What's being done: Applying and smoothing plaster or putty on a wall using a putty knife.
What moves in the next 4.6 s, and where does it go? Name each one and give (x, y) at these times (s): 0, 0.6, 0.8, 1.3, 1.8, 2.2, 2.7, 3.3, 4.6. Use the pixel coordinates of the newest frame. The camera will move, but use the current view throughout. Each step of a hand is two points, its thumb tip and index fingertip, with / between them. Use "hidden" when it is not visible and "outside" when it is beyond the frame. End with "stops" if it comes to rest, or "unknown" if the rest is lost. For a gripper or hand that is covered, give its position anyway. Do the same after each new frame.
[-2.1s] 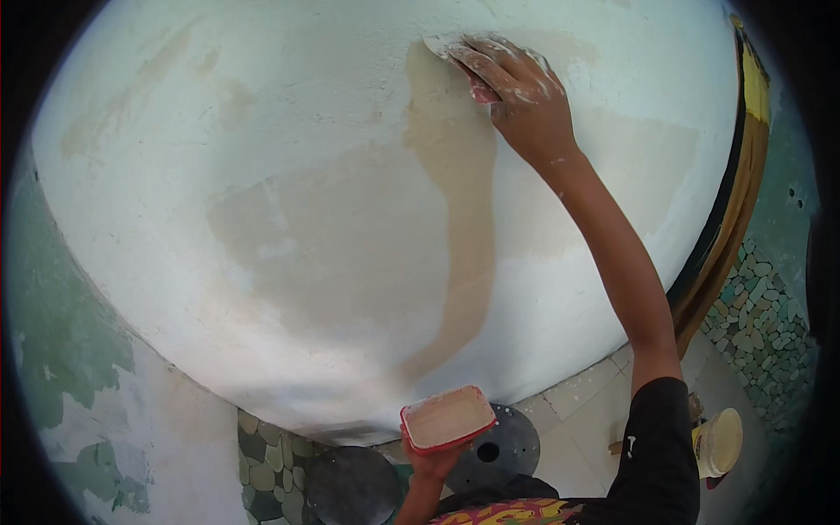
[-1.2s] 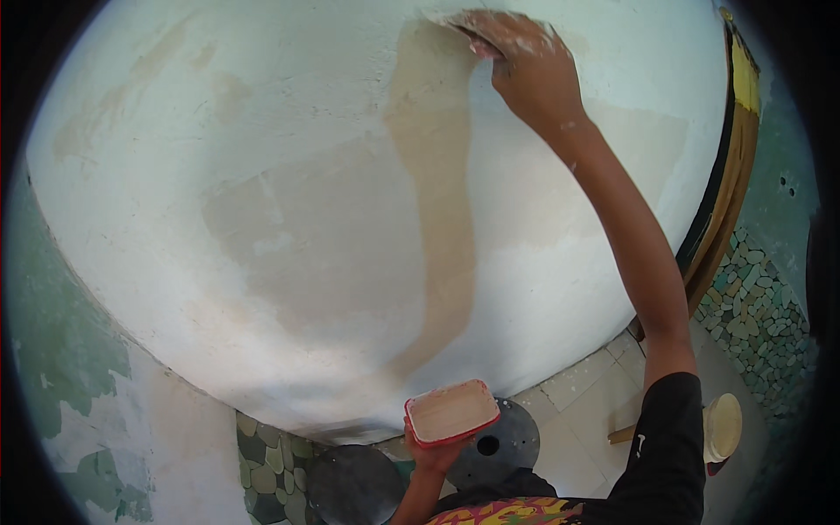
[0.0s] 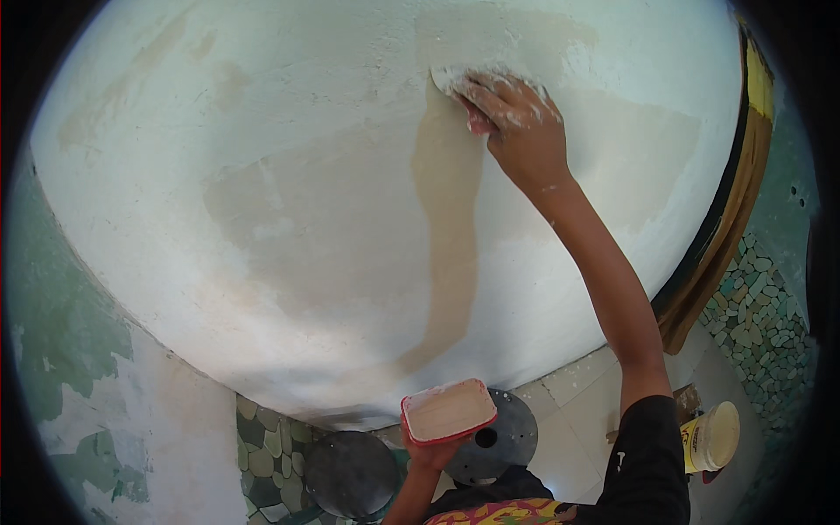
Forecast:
red-handled putty knife: (472, 96) (456, 67) (463, 49) (466, 72) (458, 92) (466, 91) (460, 107) (510, 115) (505, 115)
red rectangular plaster container: (449, 413) (452, 410) (456, 404) (469, 396) (472, 395) (474, 394) (471, 393) (471, 386) (488, 382)
left hand: (397, 415)/(436, 390) (403, 410)/(436, 387) (409, 405)/(441, 381) (419, 404)/(456, 375) unknown
right hand: (483, 106)/(463, 81) (461, 80)/(455, 66) (468, 61)/(463, 41) (476, 86)/(453, 66) (455, 119)/(452, 99) (476, 113)/(461, 90) (464, 125)/(448, 101) (516, 126)/(503, 101) (510, 139)/(494, 111)

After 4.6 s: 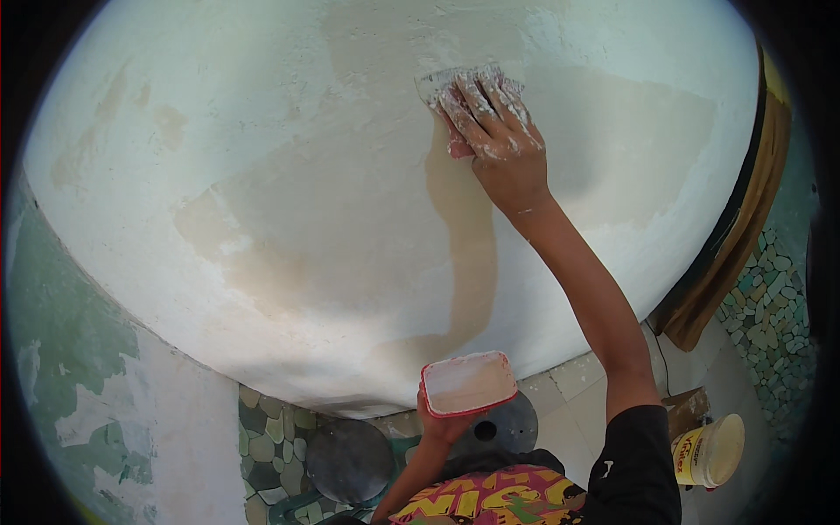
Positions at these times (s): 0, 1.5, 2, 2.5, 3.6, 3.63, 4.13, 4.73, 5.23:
red-handled putty knife: (463, 104) (463, 75) (482, 90) (479, 78) (432, 54) (424, 73) (371, 80) (367, 126) (395, 132)
red rectangular plaster container: (469, 385) (477, 382) (469, 384) (474, 382) (460, 381) (458, 382) (448, 384) (430, 390) (421, 396)
left hand: (422, 378)/(457, 361) (424, 380)/(468, 358) (418, 384)/(461, 361) (429, 374)/(464, 356) (412, 381)/(449, 358) (411, 382)/(448, 359) (399, 383)/(438, 361) (384, 388)/(421, 366) (374, 395)/(407, 374)
right hand: (473, 130)/(448, 102) (456, 95)/(448, 70) (484, 103)/(478, 87) (479, 94)/(469, 74) (440, 75)/(426, 55) (432, 93)/(420, 74) (370, 94)/(362, 77) (387, 122)/(362, 111) (414, 148)/(382, 128)

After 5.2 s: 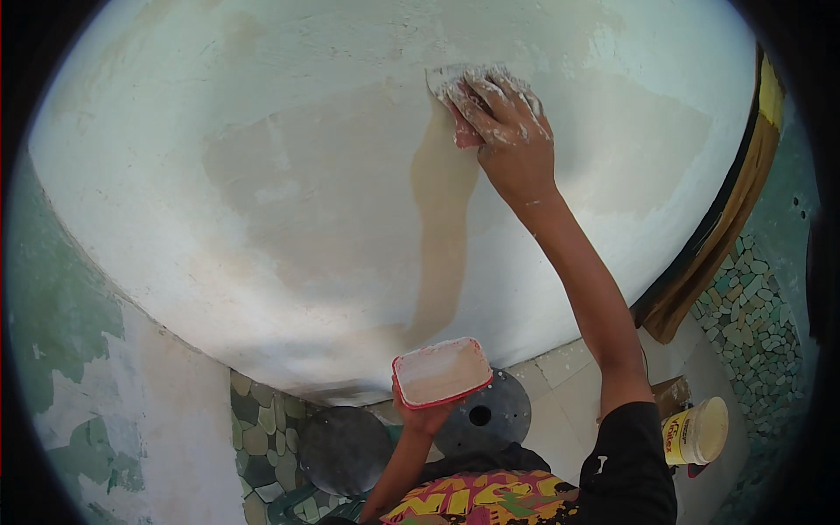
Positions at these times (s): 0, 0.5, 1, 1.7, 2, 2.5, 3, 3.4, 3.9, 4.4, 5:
red-handled putty knife: (467, 100) (378, 14) (385, 99) (481, 368) (462, 409) (442, 429) (454, 433) (463, 435) (477, 402) (484, 393) (487, 381)
red rectangular plaster container: (442, 373) (432, 393) (427, 393) (438, 411) (460, 419) (453, 436) (457, 435) (466, 433) (459, 423) (437, 411) (439, 387)
left hand: (393, 373)/(427, 351) (384, 398)/(420, 371) (376, 398)/(411, 371) (385, 412)/(413, 386) (403, 415)/(439, 394) (388, 442)/(418, 417) (395, 441)/(431, 411) (404, 437)/(440, 408) (400, 430)/(430, 404) (403, 414)/(425, 385) (387, 399)/(424, 365)
right hand: (481, 118)/(458, 93) (390, 36)/(373, 6) (412, 114)/(378, 83) (488, 369)/(493, 345) (487, 400)/(468, 386) (461, 435)/(435, 427) (475, 440)/(449, 434) (479, 439)/(456, 432) (483, 413)/(478, 400) (478, 403)/(483, 386) (483, 390)/(479, 378)

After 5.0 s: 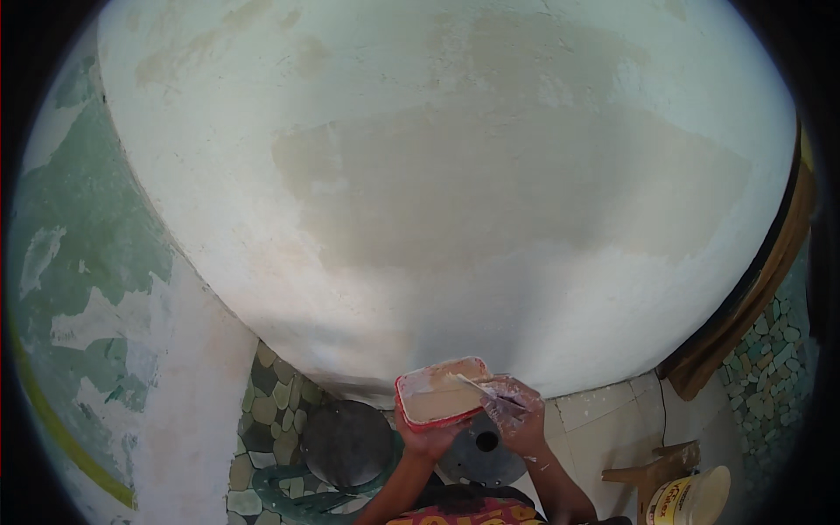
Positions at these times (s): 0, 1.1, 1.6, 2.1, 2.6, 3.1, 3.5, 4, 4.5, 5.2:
red-handled putty knife: (486, 391) (562, 192) (562, 116) (560, 111) (557, 118) (569, 112) (576, 122) (585, 108) (586, 132) (589, 133)
red rectangular plaster container: (445, 394) (439, 370) (421, 379) (431, 383) (437, 385) stops
left hand: (394, 394)/(436, 370) (393, 351)/(439, 344) (378, 368)/(419, 355) (387, 368)/(427, 358) (390, 371)/(430, 360) (395, 373)/(432, 362) (390, 373)/(431, 363) (394, 372)/(435, 363) stops
right hand: (480, 398)/(479, 387) (559, 205)/(555, 181) (566, 135)/(557, 104) (570, 130)/(560, 100) (580, 138)/(562, 109) (586, 130)/(570, 103) (582, 136)/(579, 110) (593, 128)/(587, 107) (592, 136)/(588, 121) (596, 141)/(590, 120)

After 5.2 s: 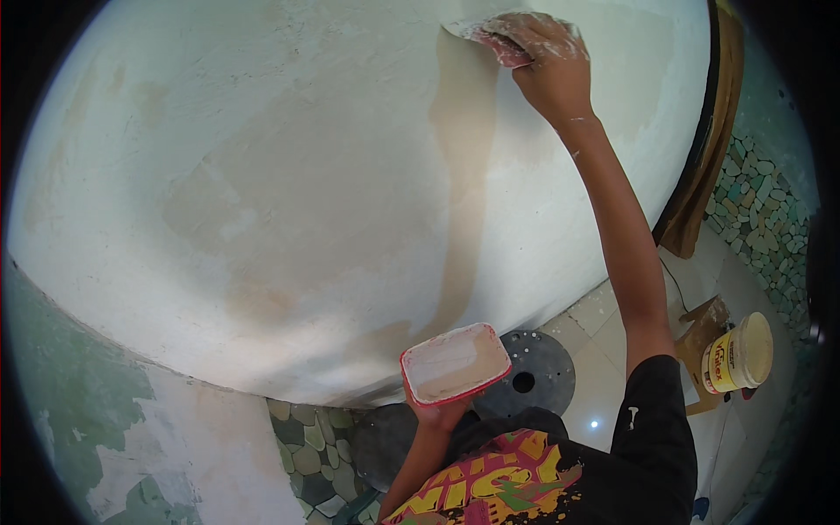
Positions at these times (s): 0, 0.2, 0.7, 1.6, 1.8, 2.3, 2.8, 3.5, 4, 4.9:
red-handled putty knife: (493, 38) (482, 38) (479, 17) (459, 20) (454, 13) outside outside outside (454, 73) (534, 31)
right hand: (506, 44)/(490, 24) (500, 42)/(487, 23) (506, 37)/(482, 13) (485, 29)/(459, 11) (491, 17)/(462, 4) (479, 4)/outside outside (454, 6)/outside (481, 71)/(451, 61) (558, 40)/(527, 16)

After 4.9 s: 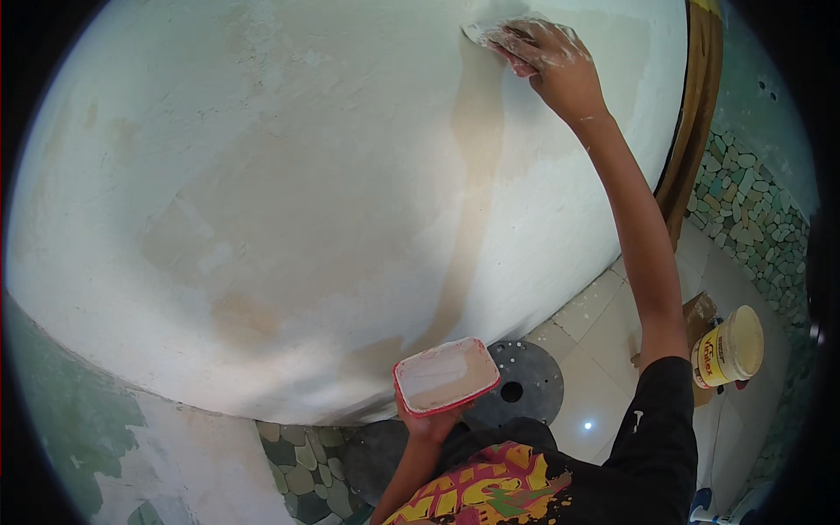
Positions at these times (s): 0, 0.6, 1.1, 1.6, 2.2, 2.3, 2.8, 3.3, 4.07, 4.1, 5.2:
red-handled putty knife: (505, 43) (497, 35) (496, 32) (510, 1) (509, 279) (528, 309) (559, 201) outside outside outside (426, 21)
red rectangular plaster container: (446, 377) (446, 374) (441, 374) (443, 377) (434, 395) (430, 396) (456, 381) (513, 366) (487, 391) stops
left hand: (394, 382)/(431, 354) (392, 378)/(431, 351) (388, 379)/(425, 352) (391, 379)/(428, 353) (394, 388)/(420, 369) (394, 391)/(419, 371) (419, 386)/(442, 358) (467, 382)/(490, 348) (439, 398)/(468, 369) (437, 399)/(466, 370) (435, 392)/(464, 364)
right hand: (530, 51)/(497, 28) (521, 44)/(497, 21) (535, 43)/(496, 22) (535, 20)/(510, 1) (516, 278)/(514, 267) (533, 303)/(533, 294) (565, 206)/(561, 187) outside outside outside (459, 14)/(421, 15)

